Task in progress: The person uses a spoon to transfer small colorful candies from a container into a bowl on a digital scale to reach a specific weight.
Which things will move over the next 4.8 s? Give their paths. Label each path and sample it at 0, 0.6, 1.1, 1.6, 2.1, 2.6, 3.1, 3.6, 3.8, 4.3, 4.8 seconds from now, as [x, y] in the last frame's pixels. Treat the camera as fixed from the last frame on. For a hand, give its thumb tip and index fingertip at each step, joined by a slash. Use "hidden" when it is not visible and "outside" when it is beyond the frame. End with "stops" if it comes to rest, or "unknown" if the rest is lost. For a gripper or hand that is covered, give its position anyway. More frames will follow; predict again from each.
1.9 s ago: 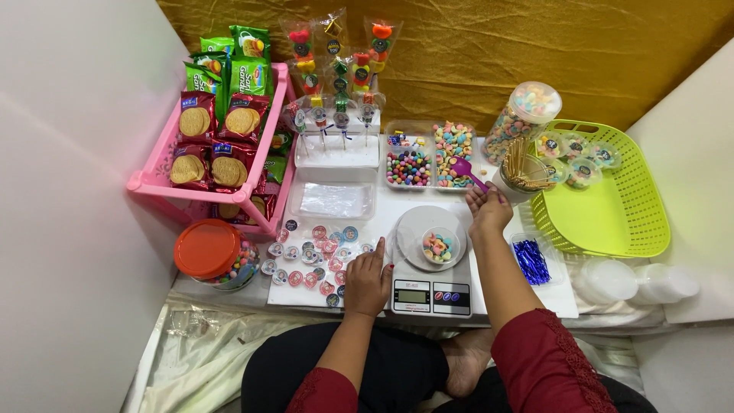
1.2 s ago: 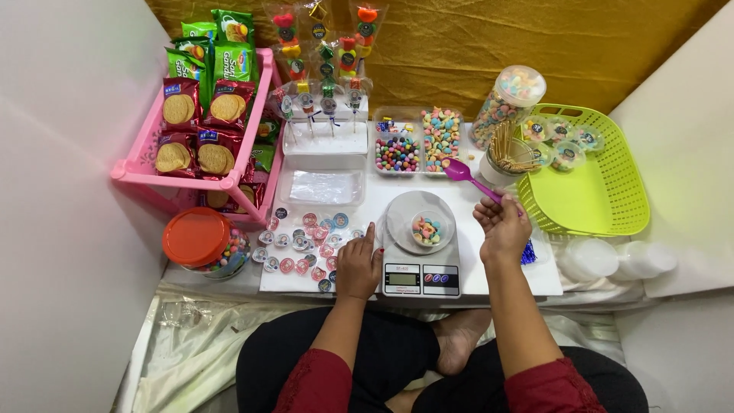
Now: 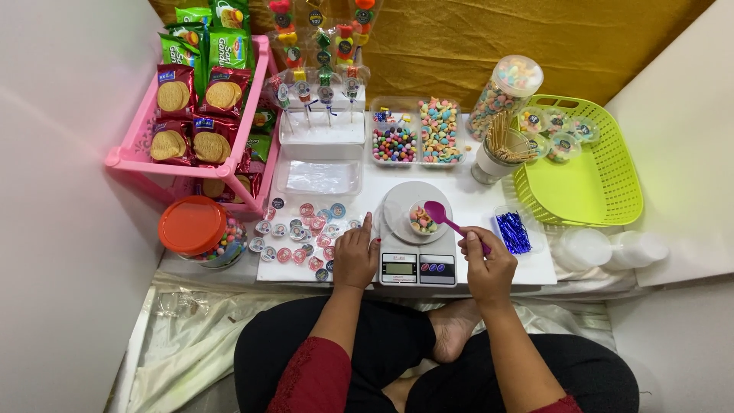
purple plastic spoon: [453, 225] [462, 148] [462, 148] [453, 141] [455, 143] [462, 146] [466, 153] [459, 147] [457, 145] [454, 150] [455, 151]
right hand: [474, 232]/[462, 230] [471, 155]/[465, 151] [479, 153]/[471, 150] [465, 144]/[459, 143] [477, 150]/[470, 146] [476, 150]/[470, 148] [482, 161]/[475, 156] [474, 151]/[466, 150] [471, 151]/[463, 149] [466, 152]/[462, 151] [475, 159]/[468, 154]

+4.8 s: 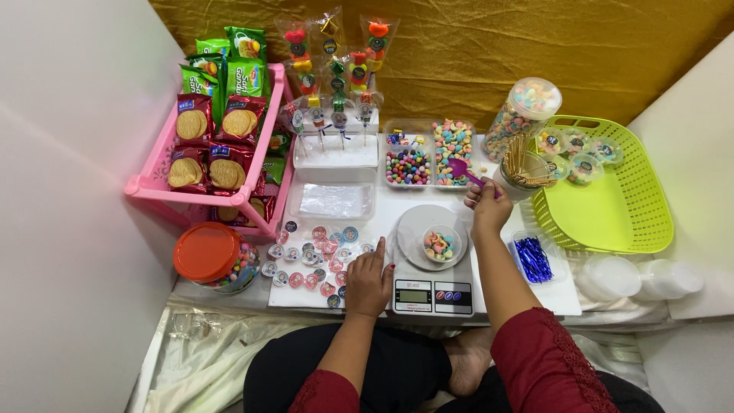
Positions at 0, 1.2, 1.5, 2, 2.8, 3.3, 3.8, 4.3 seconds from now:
purple plastic spoon: [470, 176] [473, 176] [484, 184] [489, 245] [471, 254] [490, 216] [470, 175] [465, 167]
right hand: [491, 184]/[483, 178] [500, 191]/[492, 184] [514, 200]/[505, 194] [525, 252]/[513, 249] [489, 255]/[475, 257] [507, 226]/[497, 219] [479, 181]/[474, 178] [474, 170]/[467, 168]

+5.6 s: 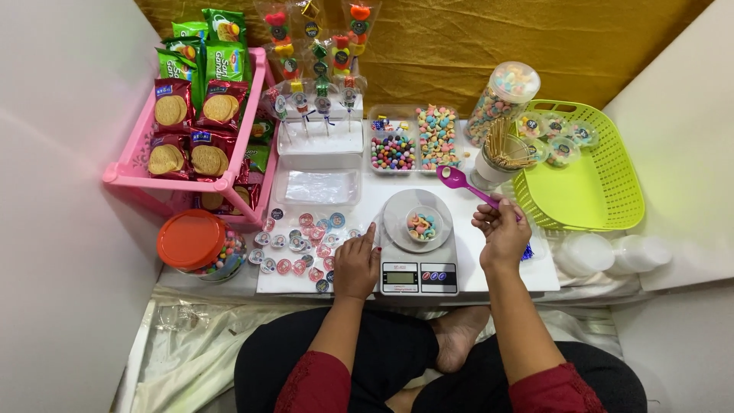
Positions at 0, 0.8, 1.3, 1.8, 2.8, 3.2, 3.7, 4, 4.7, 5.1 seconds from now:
purple plastic spoon: [473, 189] [455, 231] [467, 211] [459, 159] [449, 144] [457, 152] [454, 161] [461, 163] [476, 214] [465, 231]
right hand: [506, 201]/[496, 196] [474, 239]/[463, 236] [493, 223]/[480, 219] [468, 162]/[462, 161] [455, 140]/[455, 140] [474, 151]/[467, 151] [475, 169]/[468, 163] [486, 177]/[479, 171] [512, 217]/[499, 217] [487, 228]/[473, 235]

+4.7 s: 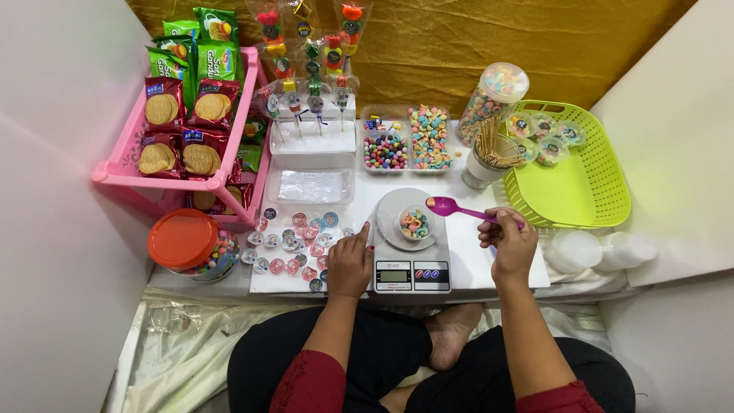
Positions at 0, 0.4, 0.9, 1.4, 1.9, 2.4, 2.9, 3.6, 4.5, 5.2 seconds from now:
purple plastic spoon: [467, 211] [456, 227] [453, 226] [444, 227] [440, 225] [443, 227] [449, 220] [444, 154] stops
right hand: [502, 213]/[489, 213] [477, 224]/[464, 231] [475, 223]/[460, 232] [464, 228]/[451, 236] [456, 223]/[443, 230] [456, 225]/[446, 233] [466, 220]/[454, 228] [450, 155]/[448, 156] [452, 163]/[445, 163] [464, 161]/[452, 161]

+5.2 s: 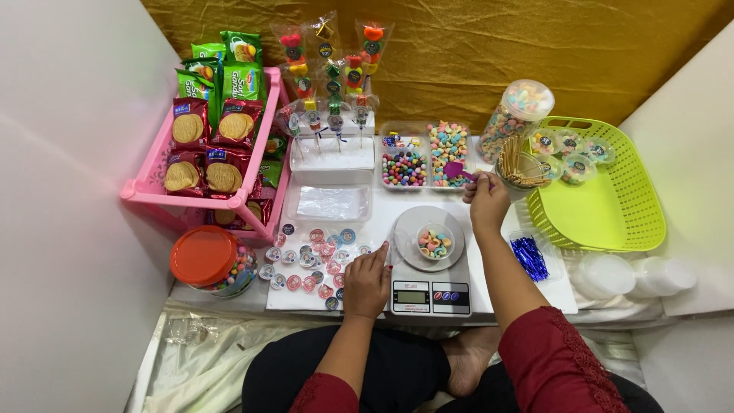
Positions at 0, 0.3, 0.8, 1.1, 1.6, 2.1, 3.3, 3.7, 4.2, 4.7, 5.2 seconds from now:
purple plastic spoon: [464, 174] [464, 177] [466, 179] [473, 183] [473, 224] [466, 257] [460, 178] [459, 183] stops
left hand: [389, 266]/[387, 242] [389, 265]/[387, 241] [389, 265]/[387, 241] [389, 265]/[387, 242] [387, 265]/[386, 242] [387, 266]/[387, 243] [388, 267]/[386, 243] [387, 266]/[381, 242] [387, 266]/[379, 241] [387, 266]/[383, 239] [378, 262]/[369, 231]
right hand: [485, 178]/[473, 178] [486, 183]/[477, 179] [493, 192]/[484, 186] [501, 197]/[491, 190] [510, 233]/[499, 230] [489, 265]/[477, 266] [464, 201]/[456, 186] [464, 208]/[464, 188] [467, 240]/[464, 230] [456, 252]/[456, 245] [458, 251]/[458, 245]

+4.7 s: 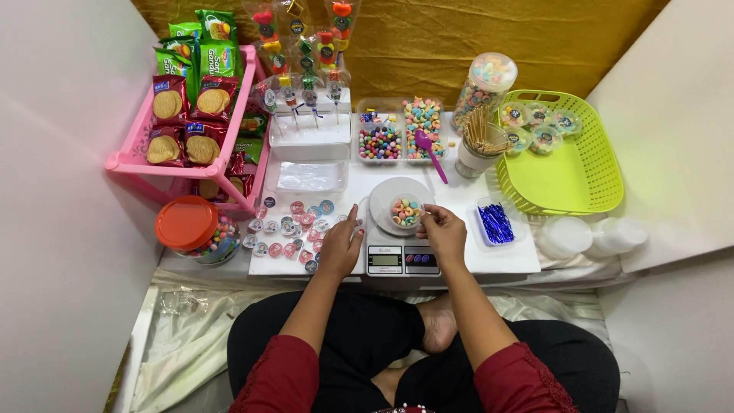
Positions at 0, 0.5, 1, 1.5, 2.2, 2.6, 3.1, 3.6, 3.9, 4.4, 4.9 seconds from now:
left hand: [360, 232]/[356, 207] [350, 226]/[340, 197] [377, 217]/[375, 193] [394, 226]/[399, 215] [395, 220]/[389, 208] [392, 204]/[386, 206] [389, 203]/[387, 206] [393, 202]/[392, 209] [387, 198]/[386, 205] [388, 201]/[383, 198] [388, 216]/[383, 204]
right hand: [423, 215]/[423, 210] [425, 214]/[426, 210] [421, 217]/[422, 212] [428, 211]/[424, 209] [422, 214]/[423, 210] [413, 210]/[413, 207] [411, 200]/[410, 201] [403, 205]/[402, 203] [396, 221]/[399, 204] [406, 217]/[410, 204] [409, 215]/[415, 205]

